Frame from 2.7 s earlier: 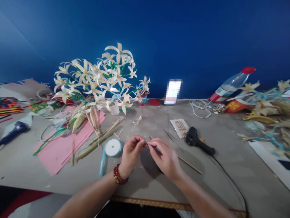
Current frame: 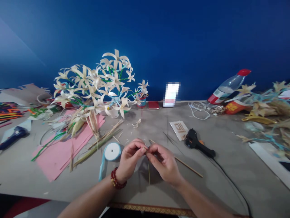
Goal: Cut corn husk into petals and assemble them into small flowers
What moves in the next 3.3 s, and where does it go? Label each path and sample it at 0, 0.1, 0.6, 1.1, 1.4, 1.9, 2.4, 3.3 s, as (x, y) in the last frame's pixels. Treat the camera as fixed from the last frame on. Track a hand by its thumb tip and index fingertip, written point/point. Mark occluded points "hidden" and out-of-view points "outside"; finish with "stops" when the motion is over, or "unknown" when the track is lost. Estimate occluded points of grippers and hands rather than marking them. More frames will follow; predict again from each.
thin corn husk strip: (148, 161) (148, 161) (146, 153) (146, 153) (146, 157) (144, 148) (151, 163) (150, 165)
left hand: (144, 148)/(146, 150) (145, 148)/(145, 150) (144, 148)/(144, 152) (143, 146)/(143, 149) (143, 145)/(143, 148) (141, 142)/(141, 144) (149, 152)/(146, 134) (152, 157)/(151, 137)
right hand: (148, 153)/(148, 156) (148, 153)/(148, 157) (147, 155)/(147, 155) (147, 154)/(150, 159) (147, 154)/(148, 158) (149, 149)/(152, 154) (153, 149)/(149, 148) (153, 155)/(153, 156)

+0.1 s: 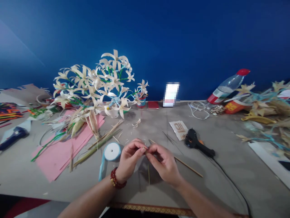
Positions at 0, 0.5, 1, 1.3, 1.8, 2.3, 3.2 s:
thin corn husk strip: (148, 161) (146, 153) (145, 153) (146, 157) (143, 148) (150, 163) (150, 165)
left hand: (144, 148)/(145, 150) (144, 148)/(144, 152) (143, 146)/(143, 149) (143, 145)/(143, 148) (141, 142)/(141, 144) (149, 152)/(146, 134) (152, 157)/(150, 137)
right hand: (148, 153)/(148, 157) (147, 155)/(147, 155) (147, 154)/(150, 159) (146, 154)/(147, 158) (149, 149)/(152, 154) (152, 149)/(149, 148) (152, 155)/(153, 156)

